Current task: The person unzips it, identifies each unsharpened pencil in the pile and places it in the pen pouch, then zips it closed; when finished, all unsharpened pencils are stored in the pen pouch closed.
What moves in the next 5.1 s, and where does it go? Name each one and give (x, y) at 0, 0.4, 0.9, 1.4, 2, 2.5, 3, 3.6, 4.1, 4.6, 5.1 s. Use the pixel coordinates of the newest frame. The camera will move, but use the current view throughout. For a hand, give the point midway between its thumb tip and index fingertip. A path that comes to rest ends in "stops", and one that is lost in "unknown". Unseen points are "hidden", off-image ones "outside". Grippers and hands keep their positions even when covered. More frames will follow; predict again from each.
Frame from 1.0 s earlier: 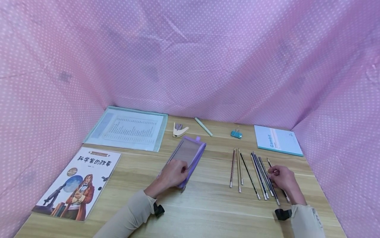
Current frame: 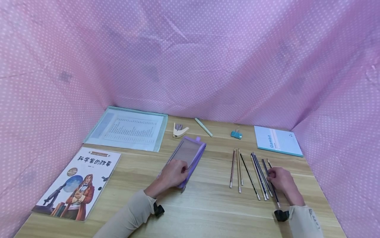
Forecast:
dark blue pencil: (271, 183) (271, 183) (271, 182) (269, 179) (264, 177) (258, 176) (248, 175) (233, 172) (214, 170) (202, 168) (196, 167)
right hand: (269, 177) (270, 179) (271, 177) (270, 175) (265, 173) (258, 172) (249, 171) (233, 167) (214, 165) (201, 163) (197, 161)

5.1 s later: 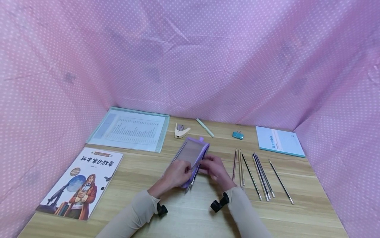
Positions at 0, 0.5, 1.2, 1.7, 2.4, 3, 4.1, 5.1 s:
right hand: (199, 161) (198, 161) (205, 163) (226, 163) (256, 165) (265, 169) (264, 175) (263, 176)

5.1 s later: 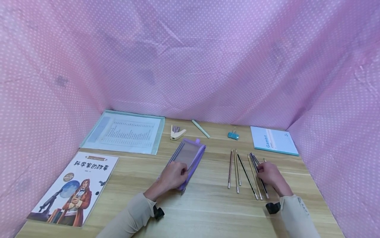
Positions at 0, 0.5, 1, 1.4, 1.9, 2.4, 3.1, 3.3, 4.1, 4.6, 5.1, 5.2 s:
dark purple pencil: (259, 175) (259, 173) (258, 171) (255, 172) (250, 173) (235, 174) (209, 173) (204, 172) (192, 169) (192, 168) hidden hidden
right hand: (259, 175) (259, 173) (257, 171) (256, 170) (252, 170) (236, 169) (210, 168) (204, 169) (194, 166) (194, 165) (197, 162) (200, 161)

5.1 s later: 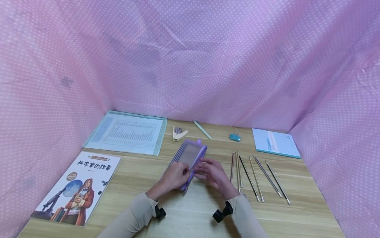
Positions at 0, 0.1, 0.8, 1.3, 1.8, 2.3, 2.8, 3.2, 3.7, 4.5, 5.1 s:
black pencil: (249, 178) (249, 178) (249, 178) (249, 178) (249, 178) (249, 178) (248, 177) (249, 178) (251, 176) (248, 172) (240, 171)
right hand: (199, 163) (202, 162) (245, 156) (253, 162) (250, 169) (248, 172) (246, 176) (248, 175) (250, 172) (248, 170) (240, 169)

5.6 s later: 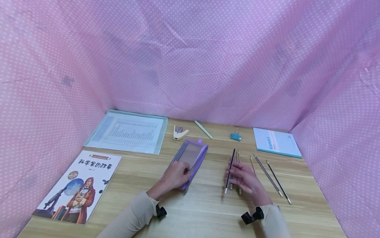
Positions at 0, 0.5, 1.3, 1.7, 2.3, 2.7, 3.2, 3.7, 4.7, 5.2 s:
black pencil: (230, 171) (218, 171) (203, 168) (200, 168) (196, 167) hidden hidden hidden hidden hidden
right hand: (228, 169) (216, 168) (202, 167) (199, 166) (197, 163) (196, 163) (207, 158) (234, 152) (245, 164) (248, 166)

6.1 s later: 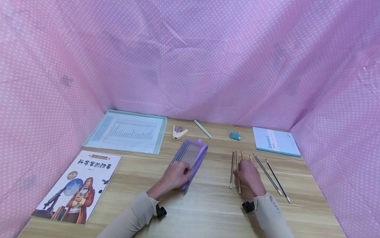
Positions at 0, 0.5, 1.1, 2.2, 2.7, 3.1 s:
long gold pencil: (238, 172) (238, 172) (240, 172) (240, 169) (235, 170) (229, 170)
right hand: (236, 174) (237, 173) (240, 171) (240, 166) (235, 165) (228, 166)

